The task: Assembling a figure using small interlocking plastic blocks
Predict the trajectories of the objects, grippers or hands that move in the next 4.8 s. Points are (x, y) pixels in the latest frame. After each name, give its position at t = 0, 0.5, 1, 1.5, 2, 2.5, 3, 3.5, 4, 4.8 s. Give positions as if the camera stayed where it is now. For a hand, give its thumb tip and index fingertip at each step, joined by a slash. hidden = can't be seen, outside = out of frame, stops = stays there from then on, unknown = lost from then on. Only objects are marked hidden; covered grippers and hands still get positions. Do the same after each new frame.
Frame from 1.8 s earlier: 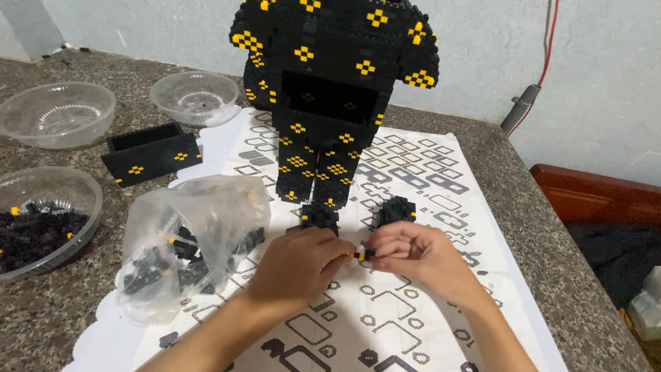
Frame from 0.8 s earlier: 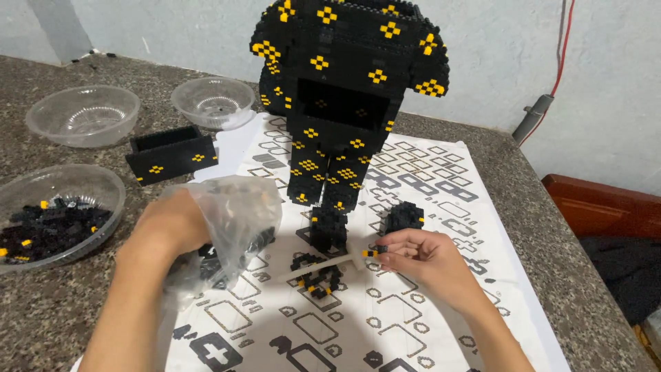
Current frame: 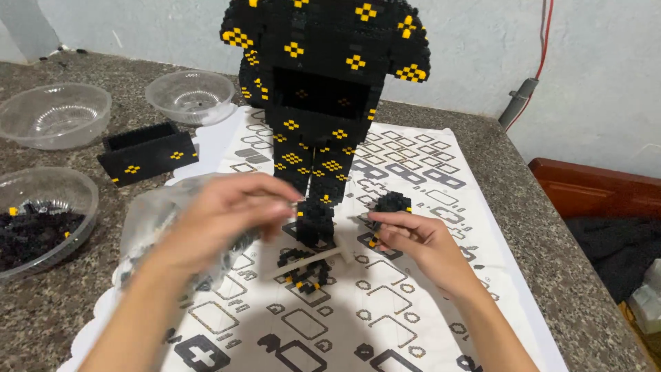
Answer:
small black and yellow block strip: (376, 238) (377, 233) (370, 241) (357, 250) (357, 250) (356, 251) (355, 252) (355, 253) (354, 255) (352, 259)
small white plastic hammer: (316, 258) (316, 258) (338, 244) hidden hidden hidden hidden hidden hidden hidden
left hand: (284, 209)/(298, 198) (324, 226)/(331, 219) (335, 236)/(339, 231) (346, 243)/(349, 239) (345, 243)/(349, 240) (346, 244)/(350, 241) stops
right hand: (384, 234)/(369, 215) (384, 238)/(374, 217) (377, 240)/(368, 221) (369, 252)/(360, 232) (365, 250)/(359, 233) (364, 251)/(359, 233) (361, 253)/(357, 232) (361, 255)/(356, 232) stops

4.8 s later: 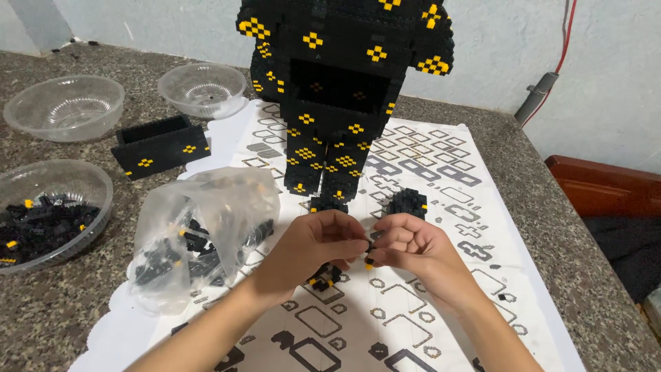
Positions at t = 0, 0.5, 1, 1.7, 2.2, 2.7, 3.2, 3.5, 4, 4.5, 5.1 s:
small black and yellow block strip: (370, 256) (370, 259) (377, 252) (390, 279) (380, 292) (372, 282) (368, 286) (368, 285) (374, 284) (397, 257) (378, 280)
small white plastic hammer: hidden hidden hidden (361, 245) (377, 255) (380, 254) (378, 275) (387, 270) (363, 238) (351, 220) (371, 238)
left hand: (366, 246)/(363, 240) (366, 247)/(360, 242) (368, 244)/(361, 237) (347, 248)/(348, 248) (363, 254)/(367, 261) (370, 260)/(370, 264) (369, 273)/(368, 280) (376, 272)/(369, 287) (353, 241)/(354, 239) (338, 222)/(342, 221) (355, 240)/(361, 243)
right hand: (377, 257)/(374, 230) (375, 258)/(373, 235) (383, 256)/(377, 236) (395, 290)/(388, 265) (386, 296)/(381, 264) (374, 292)/(370, 255) (372, 291)/(375, 262) (371, 292)/(372, 261) (380, 294)/(377, 264) (404, 268)/(399, 245) (389, 286)/(384, 265)

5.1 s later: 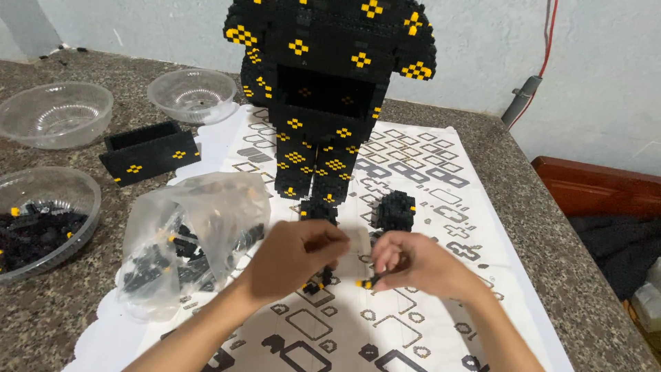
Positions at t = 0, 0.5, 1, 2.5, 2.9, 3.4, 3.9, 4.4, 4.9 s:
small black and yellow block strip: (368, 282) (365, 283) (363, 285) (360, 279) (362, 279) (373, 262) (363, 260) (355, 241) (358, 248)
small white plastic hammer: (358, 241) (379, 263) (382, 263) (364, 253) (300, 177) (279, 210) hidden hidden hidden
left hand: (343, 243)/(349, 245) (368, 266)/(375, 265) (369, 268)/(374, 269) (350, 257)/(357, 255) (288, 192)/(298, 172) (290, 204)/(293, 199) (359, 270)/(353, 262) (344, 247)/(347, 241) (346, 252)/(347, 252)
right hand: (378, 288)/(373, 268) (376, 290)/(371, 264) (373, 290)/(374, 267) (367, 289)/(377, 274) (360, 292)/(361, 272) (377, 274)/(362, 251) (366, 253)/(382, 253) (374, 238)/(364, 241) (376, 245)/(372, 238)

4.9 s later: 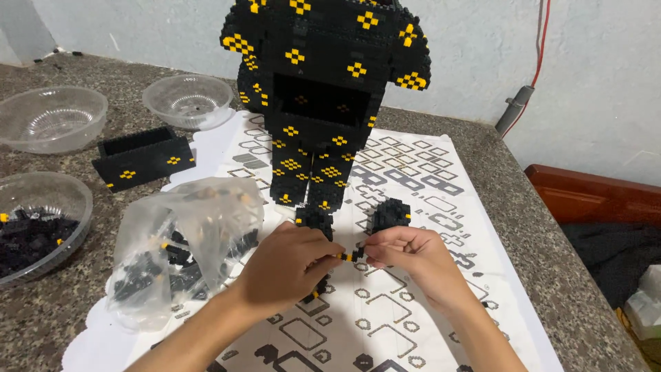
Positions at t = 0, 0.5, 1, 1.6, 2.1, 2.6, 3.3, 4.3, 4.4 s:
small black and yellow block strip: (352, 255) (352, 259) (353, 258) (355, 256) (156, 108) (151, 109) (276, 180) (351, 244) (352, 243)
left hand: (340, 259)/(342, 259) (341, 262)/(343, 262) (341, 262)/(341, 262) (339, 262)/(349, 253) (152, 128)/(155, 116) (149, 128)/(149, 118) (275, 193)/(281, 181) (345, 255)/(350, 244) (342, 251)/(350, 239)
right hand: (370, 252)/(366, 245) (369, 254)/(364, 244) (370, 252)/(364, 250) (371, 251)/(364, 243) (250, 287)/(237, 284) (203, 270)/(199, 277) (337, 231)/(330, 220) (358, 255)/(357, 227) (357, 255)/(354, 229)

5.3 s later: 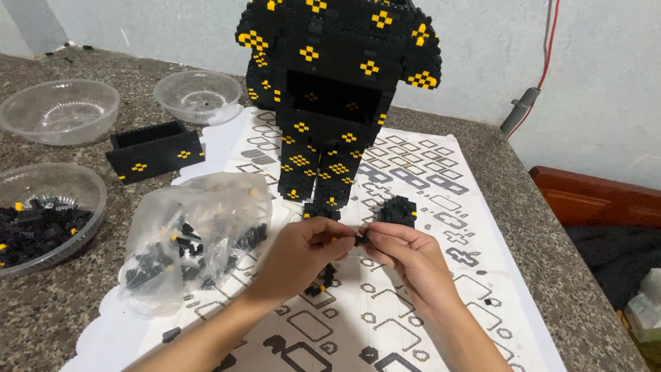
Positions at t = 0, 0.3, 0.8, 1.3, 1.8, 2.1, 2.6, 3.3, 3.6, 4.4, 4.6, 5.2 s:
small black and yellow block strip: (360, 239) (360, 241) (360, 237) (361, 237) (361, 238) (363, 239) (368, 266) (369, 276) stops
small white plastic hammer: hidden hidden hidden hidden hidden hidden hidden (291, 196) (356, 251) (373, 249) (373, 251) (373, 258)
left hand: (351, 241)/(354, 239) (353, 243)/(356, 244) (351, 243)/(358, 235) (352, 241)/(358, 234) (352, 242)/(358, 236) (353, 243)/(359, 236) (295, 225)/(299, 232) (267, 221)/(275, 211) (345, 256)/(362, 258) (349, 253)/(364, 254) (348, 255)/(365, 258) (350, 258)/(365, 261)
right hand: (374, 237)/(370, 225) (370, 240)/(367, 227) (370, 243)/(365, 224) (366, 245)/(364, 222) (367, 247)/(364, 224) (369, 249)/(365, 225) (385, 264)/(377, 246) (388, 278)/(374, 261) (382, 273)/(371, 260) (379, 276)/(378, 270) (379, 275)/(377, 268) (379, 276)/(373, 265)

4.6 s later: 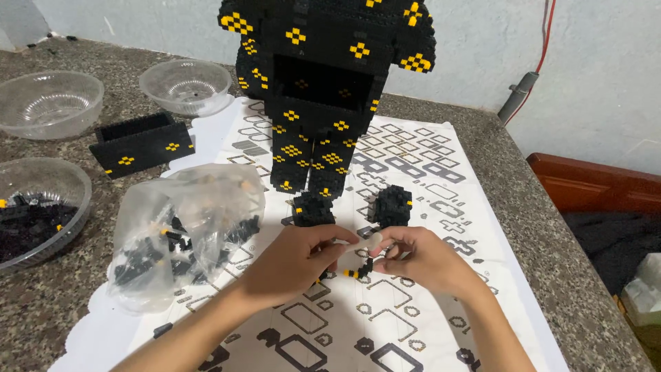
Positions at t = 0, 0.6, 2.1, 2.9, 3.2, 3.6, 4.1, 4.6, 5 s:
small black and yellow block strip: (359, 270) (360, 270) (371, 273) (369, 276) (372, 274) (368, 275) (365, 275) (361, 258) (363, 236)
small white plastic hammer: (367, 243) (367, 249) (359, 217) (383, 262) (371, 217) (298, 183) (282, 206) (271, 232) (271, 232)
left hand: (341, 247)/(359, 249) (343, 251)/(359, 253) (332, 231)/(351, 220) (356, 268)/(375, 264) (336, 231)/(356, 221) (283, 197)/(294, 188) (256, 226)/(277, 220) (282, 218)/(277, 232) (168, 238)/(171, 255)
right hand: (374, 266)/(372, 260) (374, 268)/(368, 256) (384, 276)/(376, 256) (386, 273)/(372, 252) (386, 275)/(373, 252) (383, 280)/(372, 255) (373, 287)/(374, 274) (371, 261)/(367, 262) (385, 241)/(371, 246)

